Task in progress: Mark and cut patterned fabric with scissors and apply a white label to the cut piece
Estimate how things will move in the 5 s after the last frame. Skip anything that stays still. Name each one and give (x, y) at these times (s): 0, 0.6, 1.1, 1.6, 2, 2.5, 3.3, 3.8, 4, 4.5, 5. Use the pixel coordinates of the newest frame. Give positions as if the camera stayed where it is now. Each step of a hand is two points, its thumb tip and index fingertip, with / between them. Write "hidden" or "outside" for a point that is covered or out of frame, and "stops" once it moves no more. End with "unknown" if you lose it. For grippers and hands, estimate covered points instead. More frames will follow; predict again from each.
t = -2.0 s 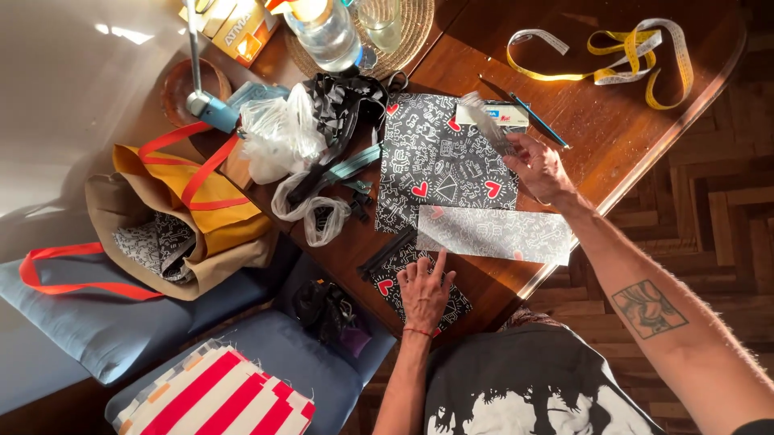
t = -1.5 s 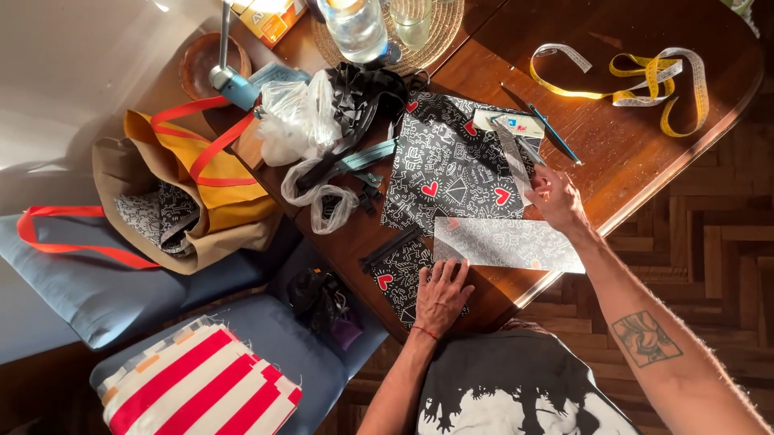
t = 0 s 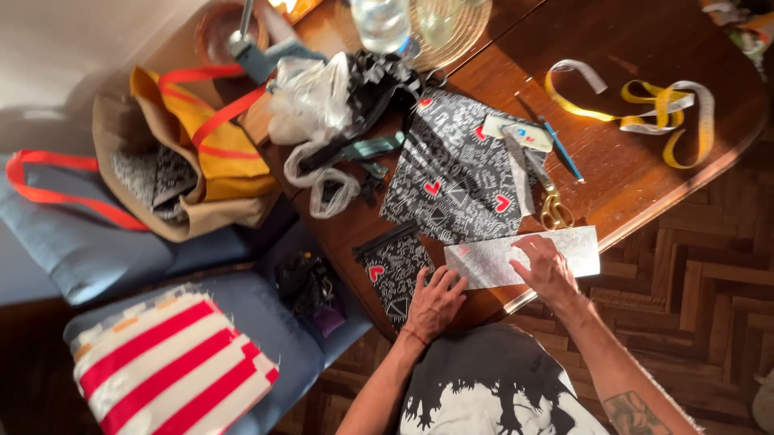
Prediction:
short black zipper: (385, 238) (387, 238) (440, 280) (491, 284) (484, 293) stops
left hand: (463, 297)/(464, 279) (363, 254)/(357, 250) (435, 284)/(438, 282) (449, 294)/(446, 281) (438, 304)/(442, 281) (463, 342)/(462, 309) (470, 342)/(462, 299) (469, 340)/(456, 297) (472, 342)/(455, 297) (485, 340)/(457, 297) (487, 335)/(461, 293)
right hand: (511, 261)/(512, 243) (498, 271)/(498, 254) (450, 288)/(446, 260) (501, 288)/(503, 282) (499, 299)/(499, 294) (497, 300)/(498, 295) (501, 291)/(510, 286) (507, 289)/(514, 293) (509, 288)/(515, 293) stops

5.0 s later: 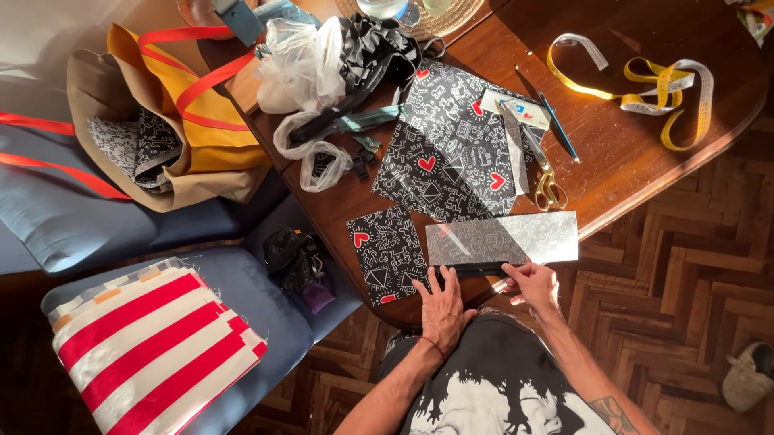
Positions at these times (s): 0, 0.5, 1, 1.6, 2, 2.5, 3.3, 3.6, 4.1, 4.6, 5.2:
cream ruler card with blue label: (516, 109) (516, 109) (516, 109) (510, 102) (517, 87) (466, 271) (468, 268) (467, 268) (487, 267) (486, 266) (568, 185)
right hand: (502, 265)/(511, 274) (504, 266)/(512, 276) (545, 161)/(553, 158) (533, 118)/(540, 100) (538, 89)/(540, 86) (484, 270)/(485, 272) (481, 267)/(488, 276) (481, 267)/(487, 275) (505, 270)/(507, 278) (504, 269)/(505, 278) (573, 199)/(572, 195)

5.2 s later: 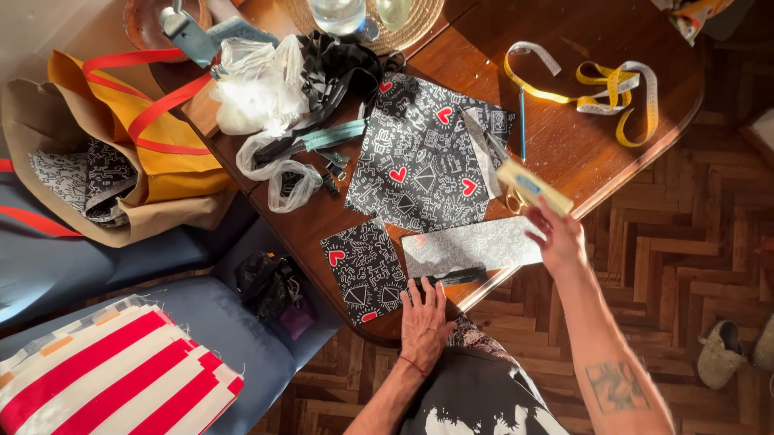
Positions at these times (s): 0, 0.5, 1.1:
short black zipper: (449, 278) (454, 271) (404, 181)
cream ruler card with blue label: (535, 188) (502, 103) (502, 103)
left hand: (456, 323)/(437, 282) (431, 288)/(431, 277) (390, 201)/(389, 196)
right hand: (541, 202)/(540, 198) (515, 145)/(529, 140) (515, 183)/(518, 182)

